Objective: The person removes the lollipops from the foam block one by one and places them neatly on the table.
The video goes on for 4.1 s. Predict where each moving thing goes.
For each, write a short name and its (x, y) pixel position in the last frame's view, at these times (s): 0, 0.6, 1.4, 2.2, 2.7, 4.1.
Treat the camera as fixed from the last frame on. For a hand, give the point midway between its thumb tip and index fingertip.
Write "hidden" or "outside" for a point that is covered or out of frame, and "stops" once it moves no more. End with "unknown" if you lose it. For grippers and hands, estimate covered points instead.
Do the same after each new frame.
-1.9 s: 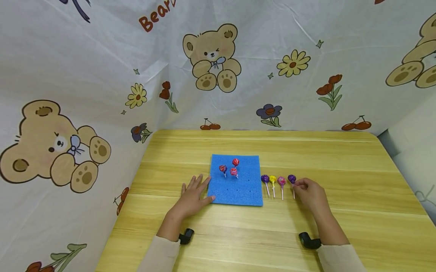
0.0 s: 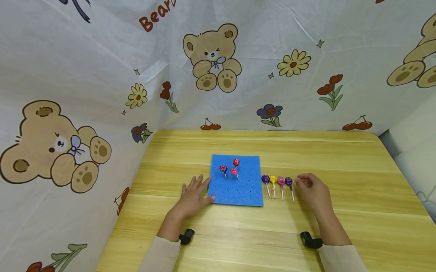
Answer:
right hand: (301, 179) (293, 174) (269, 177) (251, 178) (243, 177) (238, 177)

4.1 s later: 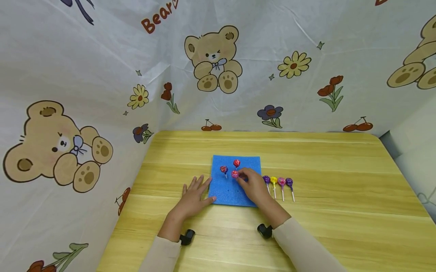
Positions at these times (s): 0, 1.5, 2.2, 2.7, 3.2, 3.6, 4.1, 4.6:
pink lollipop: (235, 175) (248, 170) (265, 169) (280, 169) (296, 171) (302, 174) (301, 180) (298, 183)
right hand: (239, 178) (251, 174) (267, 174) (282, 174) (298, 175) (304, 179) (306, 186) (305, 190)

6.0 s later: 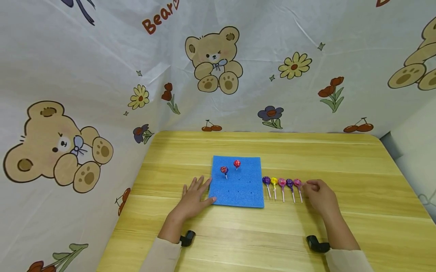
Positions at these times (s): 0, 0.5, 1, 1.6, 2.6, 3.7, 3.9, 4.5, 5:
right hand: (309, 183) (311, 176) (304, 175) (288, 177) (257, 178) (231, 177) stops

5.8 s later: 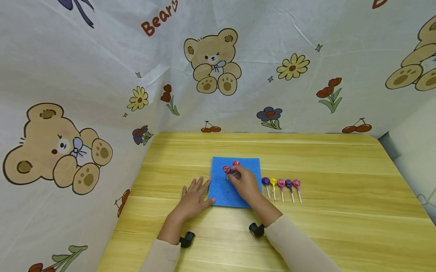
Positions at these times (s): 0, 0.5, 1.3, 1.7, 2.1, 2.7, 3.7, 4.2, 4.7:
purple and red lollipop: (226, 170) (235, 170) (257, 171) (270, 169) (285, 169) (302, 171) (306, 184) stops
right hand: (230, 174) (238, 174) (259, 176) (272, 174) (287, 174) (304, 176) (313, 190) stops

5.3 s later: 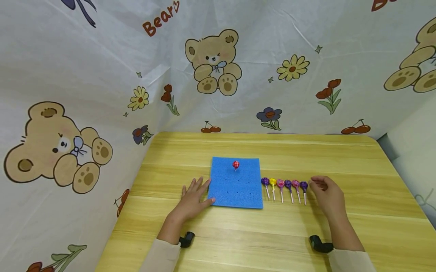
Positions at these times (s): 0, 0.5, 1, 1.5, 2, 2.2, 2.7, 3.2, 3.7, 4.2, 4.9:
right hand: (314, 181) (312, 174) (299, 173) (277, 172) (258, 173) (253, 173) (242, 172) (239, 167) (237, 168) (238, 168) (241, 165)

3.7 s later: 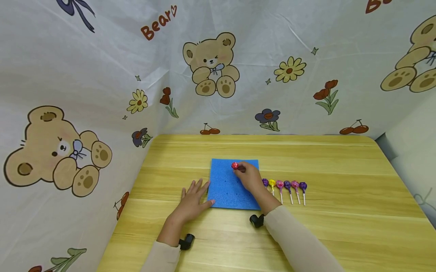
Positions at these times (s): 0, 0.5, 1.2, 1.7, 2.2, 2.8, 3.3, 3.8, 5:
red lollipop: (234, 166) (235, 166) (237, 162) (244, 162) (254, 164) (274, 165) (297, 170) (312, 173) (314, 188)
right hand: (236, 170) (237, 169) (240, 167) (246, 166) (256, 168) (276, 171) (298, 174) (313, 179) (320, 194)

